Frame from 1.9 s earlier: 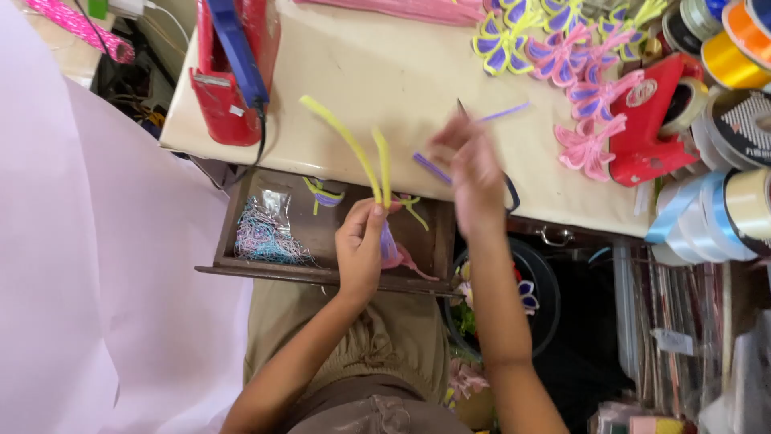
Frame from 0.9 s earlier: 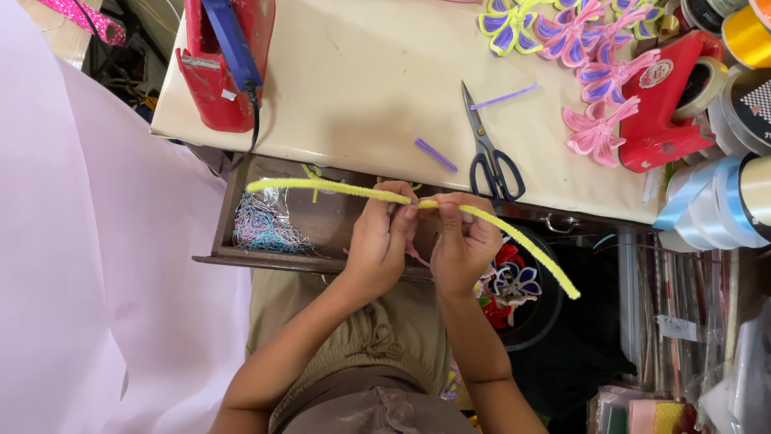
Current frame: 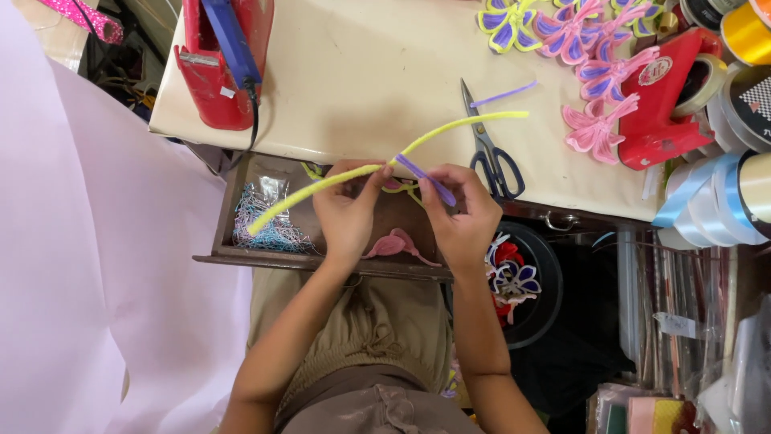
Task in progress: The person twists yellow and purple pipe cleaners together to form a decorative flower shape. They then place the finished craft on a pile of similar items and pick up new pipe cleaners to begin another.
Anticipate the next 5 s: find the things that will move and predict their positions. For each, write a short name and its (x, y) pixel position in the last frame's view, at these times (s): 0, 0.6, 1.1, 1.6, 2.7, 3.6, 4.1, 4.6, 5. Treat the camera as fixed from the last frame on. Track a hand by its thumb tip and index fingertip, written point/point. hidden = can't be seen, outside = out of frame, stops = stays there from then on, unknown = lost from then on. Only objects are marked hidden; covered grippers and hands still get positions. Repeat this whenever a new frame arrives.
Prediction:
long yellow pipe cleaner: (388, 165) (391, 175) (399, 173) (402, 169) (443, 188) (431, 181) (392, 170) (413, 159) (420, 185)
short purple pipe cleaner: (425, 178) (423, 176) (408, 164) (393, 192) (429, 203) (399, 211) (382, 215) (392, 214) (378, 231)
left hand: (399, 167)/(389, 163) (404, 175)/(392, 171) (405, 171)/(398, 169) (403, 166)/(398, 169) (426, 215)/(422, 220) (411, 212)/(407, 235) (387, 180)/(394, 208) (407, 167)/(420, 186) (414, 190)/(419, 218)
right hand: (419, 178)/(428, 171) (414, 176)/(417, 170) (408, 182)/(415, 148) (390, 194)/(394, 191) (474, 103)/(464, 134) (488, 53)/(479, 91) (420, 160)/(410, 130) (419, 152)/(420, 148) (421, 196)/(421, 192)

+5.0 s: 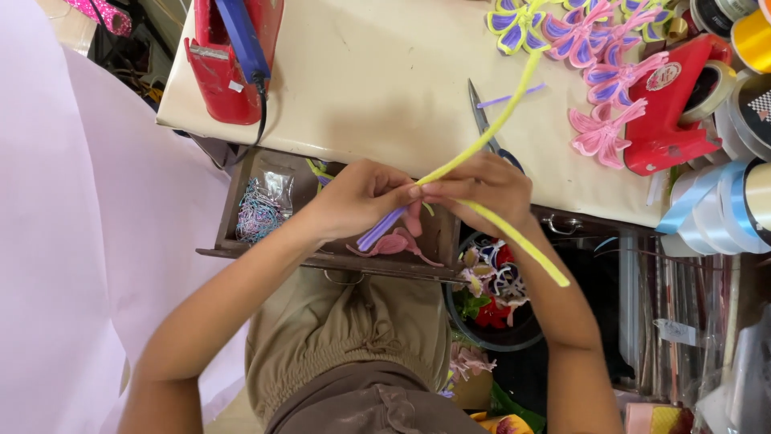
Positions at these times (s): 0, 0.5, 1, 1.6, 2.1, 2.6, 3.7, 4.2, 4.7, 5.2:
long yellow pipe cleaner: (424, 183) (457, 202) (471, 194) (449, 220) (439, 206) (454, 239) (474, 200) (479, 172) (414, 171) (385, 182)
short purple pipe cleaner: (381, 228) (376, 242) (373, 163) hidden hidden hidden hidden (481, 118) (469, 142) (445, 187)
left hand: (418, 188)/(422, 216) (423, 217)/(424, 240) (411, 194)/(414, 193) (437, 210)/(424, 218) (422, 190)/(411, 202) (449, 234)/(427, 241) (431, 203)/(429, 205) (443, 163)/(438, 142) (432, 164)/(440, 155) (410, 181)/(415, 178)
right hand: (424, 194)/(424, 191) (429, 203)/(429, 205) (436, 186)/(441, 194) (460, 205)/(445, 204) (443, 216)/(443, 204) (451, 234)/(453, 231) (461, 209)/(470, 216) (490, 170)/(488, 166) (428, 195)/(435, 179) (453, 192)/(442, 173)

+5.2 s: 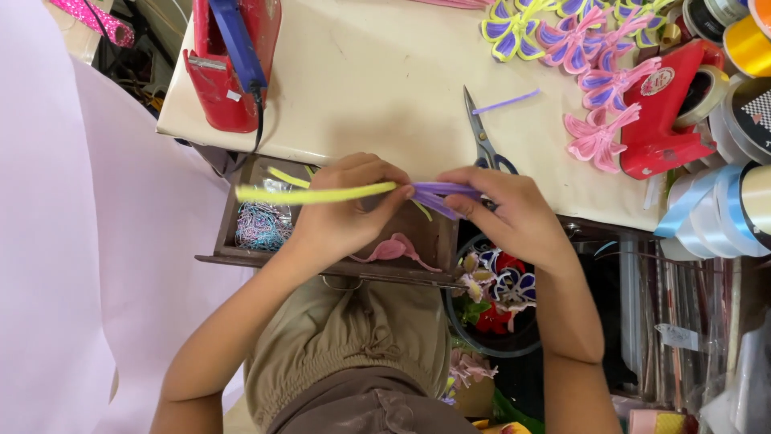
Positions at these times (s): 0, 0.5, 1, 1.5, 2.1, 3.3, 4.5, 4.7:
long yellow pipe cleaner: (379, 188) (376, 177) (378, 175) (375, 173) (368, 181) (317, 160) (392, 197) (392, 194)
short purple pipe cleaner: (438, 193) (439, 199) (427, 201) (432, 186) (423, 189) (376, 175) (429, 242) (429, 243)
left hand: (405, 187)/(410, 185) (400, 191)/(405, 194) (407, 191)/(407, 192) (404, 182)/(409, 183) (393, 193)/(396, 191) (341, 180)/(340, 178) (403, 222)/(405, 230) (404, 224)/(405, 228)
right hand: (447, 197)/(436, 179) (436, 210)/(431, 182) (441, 174)/(440, 196) (429, 181)/(418, 211) (435, 176)/(434, 203) (482, 207)/(464, 198) (436, 261)/(479, 270) (439, 264)/(481, 274)

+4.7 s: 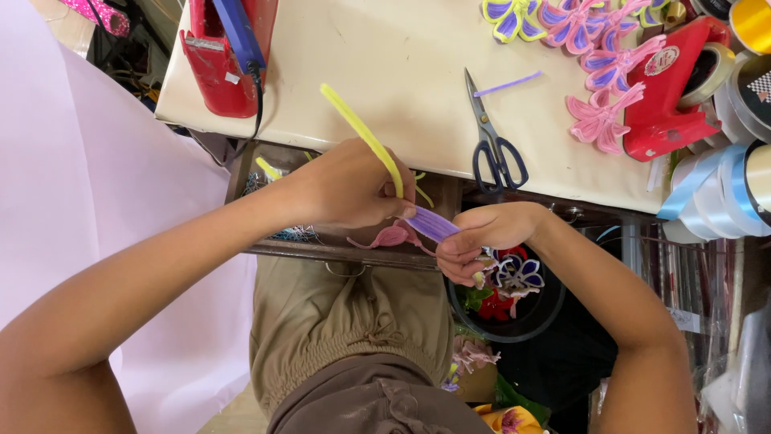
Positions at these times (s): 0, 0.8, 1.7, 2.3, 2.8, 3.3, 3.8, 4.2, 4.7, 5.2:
long yellow pipe cleaner: (394, 175) (379, 165) (339, 114) (339, 113) (338, 114) (338, 116) (340, 114) (350, 113) (347, 114) (352, 122)
short purple pipe cleaner: (431, 224) (406, 202) (376, 127) (377, 124) (377, 126) (375, 127) (376, 126) (386, 128) (372, 124) (372, 125)
left hand: (406, 205)/(408, 209) (394, 192)/(387, 194) (354, 126)/(347, 136) (352, 123)/(349, 131) (353, 123)/(343, 141) (354, 123)/(343, 141) (355, 122)/(343, 142) (363, 123)/(355, 121) (354, 126)/(338, 125) (349, 127)/(347, 121)
right hand: (442, 245)/(484, 254) (401, 213)/(434, 227) (416, 127)/(411, 111) (412, 117)/(420, 119) (421, 109)/(414, 113) (421, 119)/(423, 119) (473, 133)/(482, 143) (426, 153)/(438, 147) (386, 135)/(373, 105) (383, 144)/(374, 106)

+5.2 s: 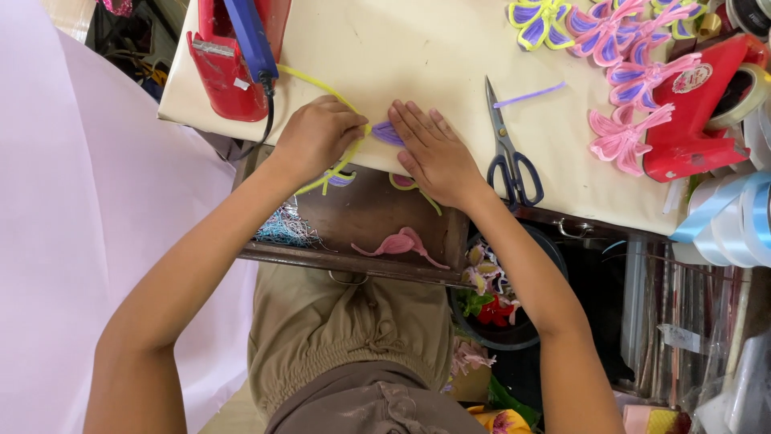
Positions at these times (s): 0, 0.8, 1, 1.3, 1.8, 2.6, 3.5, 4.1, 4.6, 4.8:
long yellow pipe cleaner: (366, 129) (374, 130) (371, 130) (370, 130) (377, 128) (378, 121) (382, 130) (394, 125) stops
left hand: (362, 134)/(361, 127) (372, 137)/(372, 122) (370, 137)/(368, 114) (373, 133)/(366, 118) (380, 139)/(375, 127) (379, 145)/(381, 134) (369, 167)/(376, 139) (379, 167)/(393, 137) stops
right hand: (397, 154)/(390, 113) (397, 154)/(389, 113) (397, 154)/(389, 113) (396, 153)/(388, 112) (397, 153)/(388, 112) (402, 122)/(400, 74) (402, 145)/(382, 117) (409, 136)/(394, 123) (401, 137)/(400, 123) (402, 136)/(401, 124)

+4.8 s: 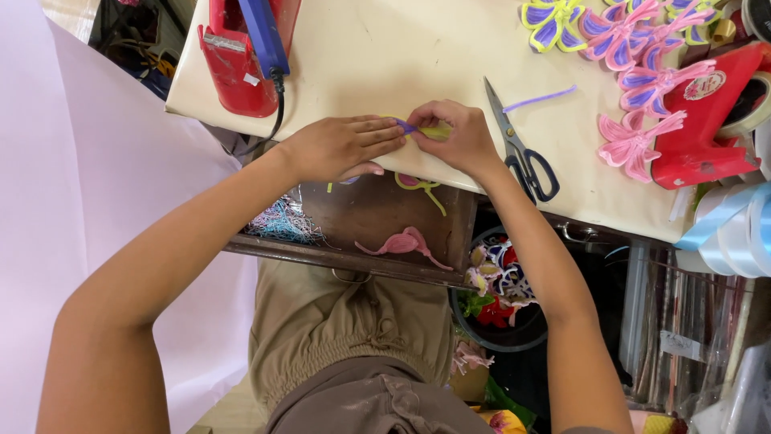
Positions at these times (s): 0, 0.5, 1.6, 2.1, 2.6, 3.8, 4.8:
long yellow pipe cleaner: (407, 128) (407, 126) (406, 126) (390, 128) (404, 149) (450, 152) (503, 139)
short purple pipe cleaner: (406, 127) (408, 125) (406, 126) (385, 129) (399, 151) (458, 151) (502, 144)
left hand: (386, 173)/(404, 141) (387, 172)/(404, 142) (385, 150)/(397, 140) (359, 170)/(370, 151) (391, 142)/(396, 135) (448, 141)/(442, 166) (478, 137)/(465, 162)
right hand: (410, 136)/(410, 125) (412, 136)/(413, 117) (411, 134)/(410, 120) (412, 135)/(408, 120) (428, 148)/(417, 127) (466, 154)/(469, 146) (494, 128)/(493, 138)

